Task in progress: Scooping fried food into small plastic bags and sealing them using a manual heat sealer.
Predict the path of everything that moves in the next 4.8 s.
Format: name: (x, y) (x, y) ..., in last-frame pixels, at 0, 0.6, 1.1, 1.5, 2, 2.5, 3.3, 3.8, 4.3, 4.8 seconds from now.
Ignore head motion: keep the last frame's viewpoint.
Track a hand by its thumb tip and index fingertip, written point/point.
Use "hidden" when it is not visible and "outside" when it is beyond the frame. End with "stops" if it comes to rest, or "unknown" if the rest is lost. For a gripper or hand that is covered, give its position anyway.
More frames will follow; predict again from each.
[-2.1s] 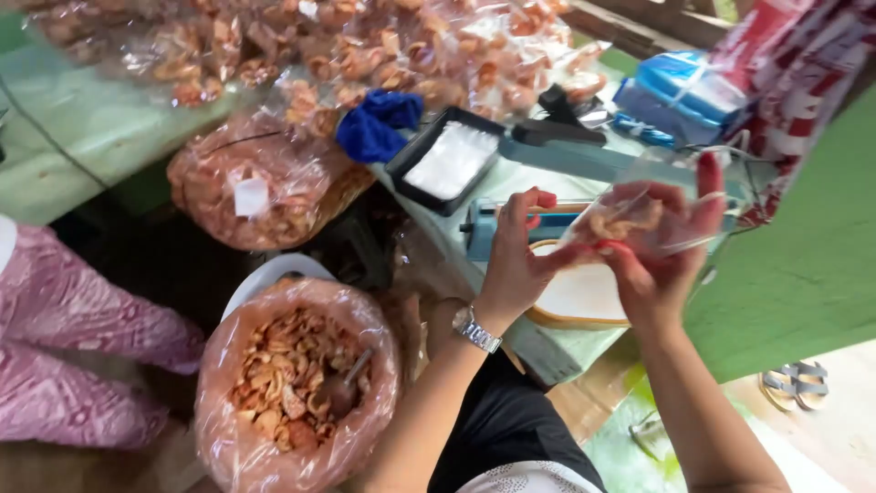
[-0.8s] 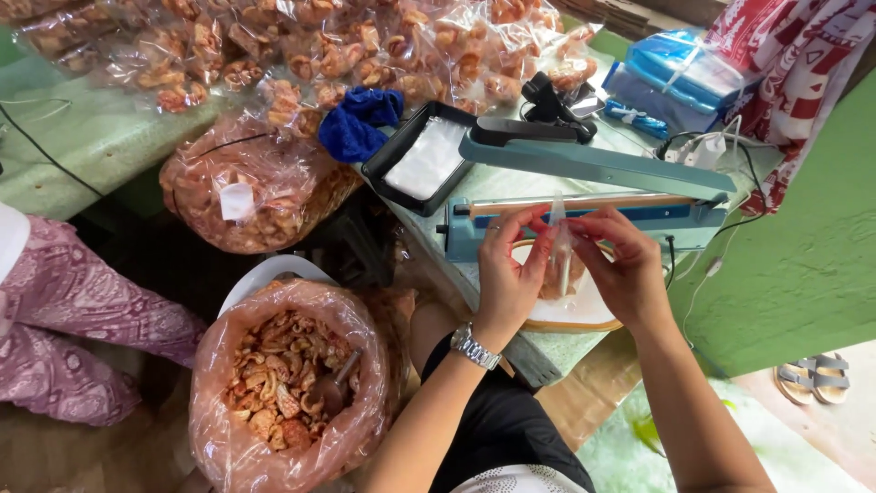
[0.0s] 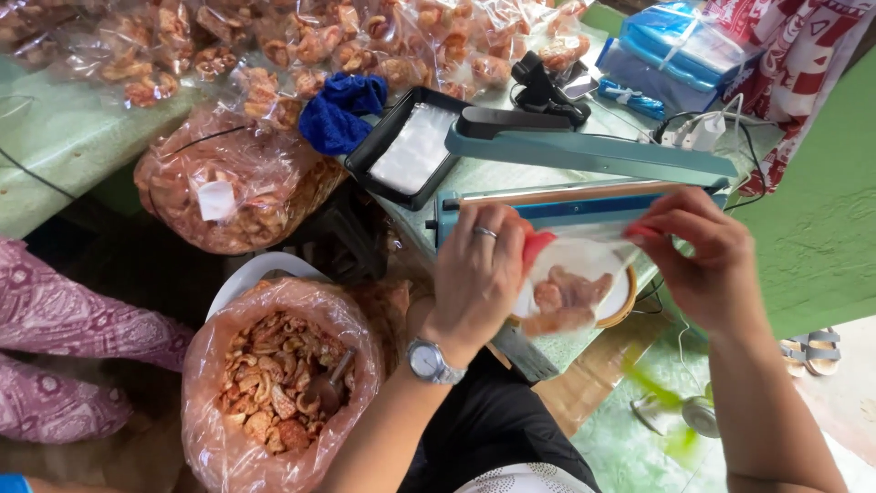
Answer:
small clear plastic snack bag: (568, 285) (538, 236) (543, 236) (542, 241) (543, 253) (549, 241) (554, 245) (552, 247) (558, 236) (515, 236)
teal heat sealer with black-handled lever: (586, 179) (586, 179) (586, 179) (586, 179) (585, 200) (584, 210) (591, 212) (585, 210) (573, 194) (573, 194)
left hand: (549, 229)/(527, 227) (506, 180)/(492, 184) (512, 199)/(503, 203) (515, 177)/(530, 179) (451, 134)/(460, 142) (553, 233)/(520, 213) (573, 238)/(558, 217) (566, 236)/(545, 208) (565, 231)/(554, 204) (520, 285)/(497, 217)
right hand: (631, 236)/(633, 232) (567, 194)/(567, 197) (591, 199)/(576, 185) (507, 78)/(502, 48) (475, 161)/(479, 116) (461, 156)/(486, 179) (459, 158)/(481, 185) (451, 151)/(475, 174) (522, 51)/(513, 55) (608, 245)/(599, 212)

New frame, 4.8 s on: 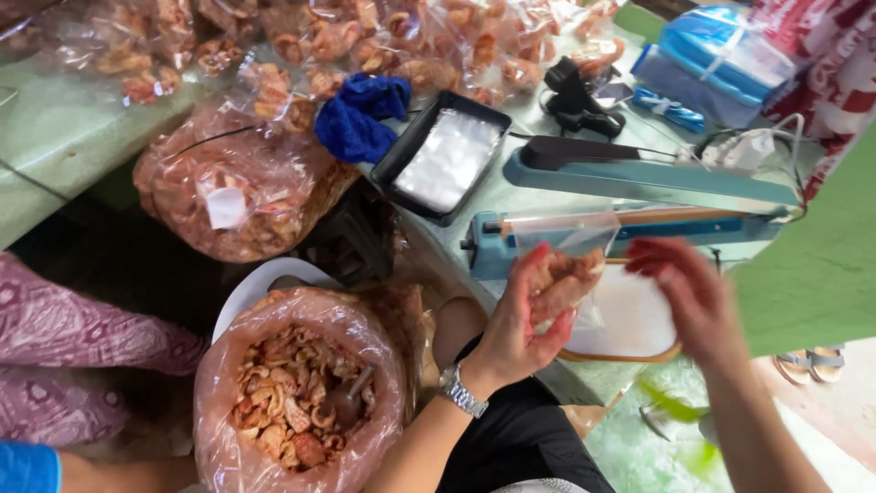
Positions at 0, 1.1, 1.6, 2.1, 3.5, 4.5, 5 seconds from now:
small clear plastic snack bag: (564, 266) (379, 410) hidden hidden hidden hidden hidden
small clear plastic snack bag: hidden hidden hidden hidden (409, 151) outside outside
metal scoop: (348, 403) (348, 403) hidden hidden hidden (369, 380) (334, 396)
left hand: (568, 317)/(548, 247) (349, 439)/(343, 428) (329, 318)/(320, 298) (414, 232)/(428, 208) (401, 176)/(390, 173) outside outside
right hand: (657, 275)/(645, 239) (386, 418)/(368, 402) (349, 307)/(345, 290) (364, 390)/(356, 386) (368, 393)/(361, 391) (388, 369)/(390, 369) (360, 392)/(369, 380)

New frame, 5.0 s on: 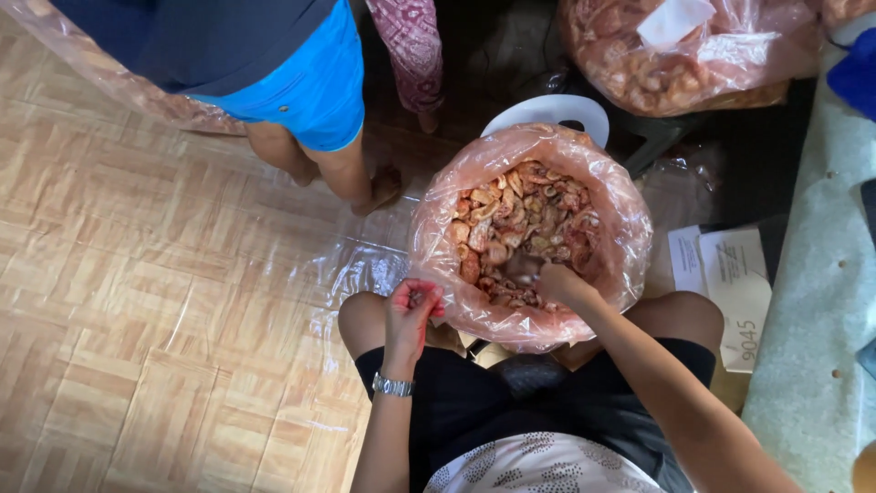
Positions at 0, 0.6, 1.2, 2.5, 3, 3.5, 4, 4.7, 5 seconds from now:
small clear plastic snack bag: (427, 294) (468, 291) (468, 284) (454, 284) (449, 277) (476, 241) (524, 240) (556, 244) (551, 252)
metal scoop: (524, 268) (526, 254) (509, 242) (503, 223) (514, 231) (545, 250) (571, 257) (585, 245) (586, 256)
left hand: (440, 289)/(432, 286) (467, 284)/(467, 282) (468, 280)/(468, 275) (461, 277)/(464, 275) (456, 269)/(459, 263) (472, 245)/(474, 235) (522, 236)/(527, 232) (549, 248)/(546, 249) (543, 247)/(542, 248)
right hand: (545, 291)/(558, 291) (534, 273)/(539, 279) (513, 267)/(516, 264) (511, 251)/(515, 241) (524, 262)/(525, 250) (567, 291)/(562, 278) (603, 283)/(607, 270) (616, 259)/(612, 267) (633, 269)/(626, 278)

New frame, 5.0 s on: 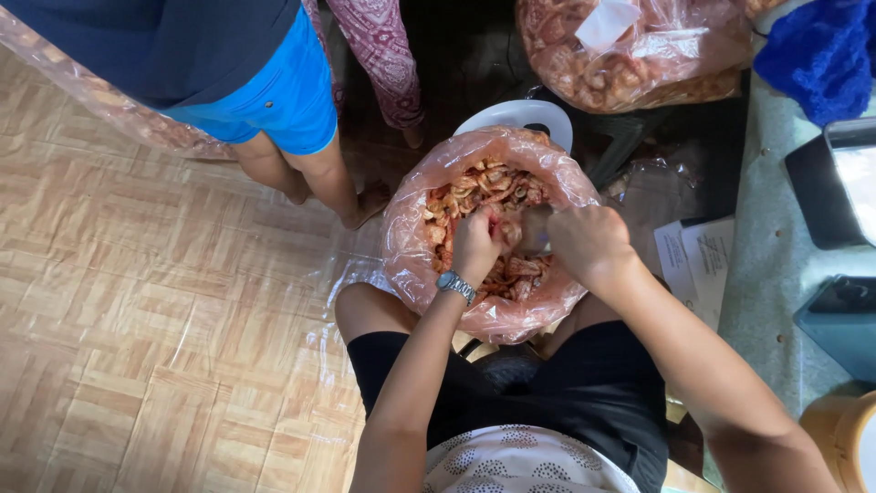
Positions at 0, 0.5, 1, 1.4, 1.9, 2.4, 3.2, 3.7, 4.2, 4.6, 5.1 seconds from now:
small clear plastic snack bag: (506, 230) (485, 228) (481, 237) (483, 225) (422, 213) (441, 212) (479, 201) (761, 311) outside outside outside
metal scoop: (535, 229) (500, 270) (492, 272) stops
left hand: (499, 226)/(498, 227) (463, 216)/(462, 214) (494, 236)/(464, 172) (501, 267)/(476, 222) (456, 249)/(439, 230) (472, 253)/(448, 235) (503, 241)/(467, 195) (728, 365)/(713, 308) outside outside outside
right hand: (575, 235)/(572, 245) (532, 281)/(523, 268) (504, 238)/(497, 231) (508, 242)/(504, 212) (505, 188)/(487, 179) (504, 189)/(502, 189) (500, 175)/(503, 165) (693, 353)/(825, 235) outside outside outside

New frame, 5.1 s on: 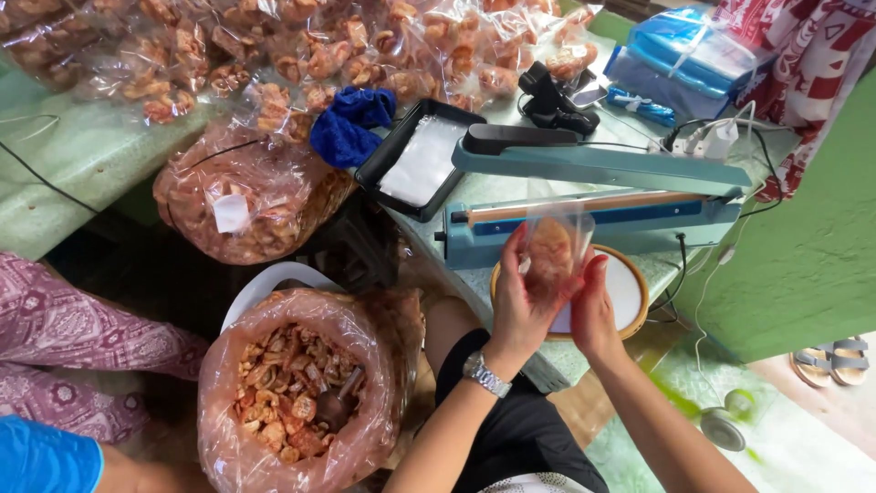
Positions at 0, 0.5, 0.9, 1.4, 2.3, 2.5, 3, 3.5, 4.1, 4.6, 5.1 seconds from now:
small clear plastic snack bag: (554, 246) (558, 249) (561, 254) (550, 249) (544, 259) (541, 259) (555, 265) (559, 291) (541, 250) (560, 256) (555, 252)
teal heat sealer with black-handled lever: (594, 194) (594, 194) (594, 194) (594, 194) (594, 194) (594, 194) (594, 194) (611, 254) (606, 240) (606, 231) (596, 224)
left hand: (592, 286)/(527, 224) (589, 281)/(533, 218) (554, 246)/(545, 202) (543, 218)/(530, 225) (511, 205)/(501, 211) (505, 208)/(495, 217) (505, 215)/(521, 196) (501, 180)/(520, 195) (540, 262)/(534, 232) (580, 264)/(563, 233) (576, 251)/(564, 232)
right hand: (591, 240)/(565, 223) (597, 234)/(581, 205) (573, 239)/(574, 223) (579, 217)/(571, 222) (572, 206)/(568, 209) (574, 206)/(566, 208) (589, 223)/(570, 194) (470, 179)/(475, 136) (458, 189)/(469, 204) (456, 183)/(483, 214) (456, 183)/(478, 208)

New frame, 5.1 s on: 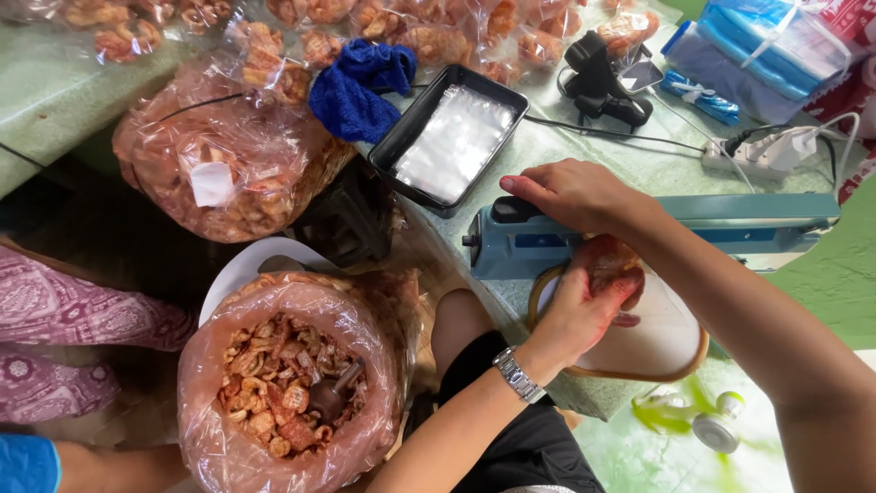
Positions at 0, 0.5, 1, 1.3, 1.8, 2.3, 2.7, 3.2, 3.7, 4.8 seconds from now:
small clear plastic snack bag: (610, 268) (606, 271) (615, 266) (540, 281) (359, 386) hidden hidden hidden hidden hidden
small clear plastic snack bag: hidden hidden hidden hidden hidden hidden hidden hidden (462, 165) (189, 450)
teal heat sealer with black-handled lever: (650, 231) (659, 230) (567, 200) stops
left hand: (641, 274)/(622, 244) (641, 286)/(621, 242) (635, 300)/(627, 238) (560, 336)/(559, 292) (358, 418)/(347, 364) (315, 378)/(294, 351) (411, 200)/(409, 172) (438, 197)/(443, 186) (449, 167)/(436, 168) (185, 460)/(181, 458)
right hand: (506, 178)/(522, 204) (526, 158)/(524, 182) (796, 128)/(703, 105) (761, 302)/(664, 258) (383, 402)/(365, 368) (362, 177)/(350, 139) (366, 371)/(355, 365) (390, 365)/(382, 364) (391, 366)/(381, 362) (372, 356)/(369, 352)

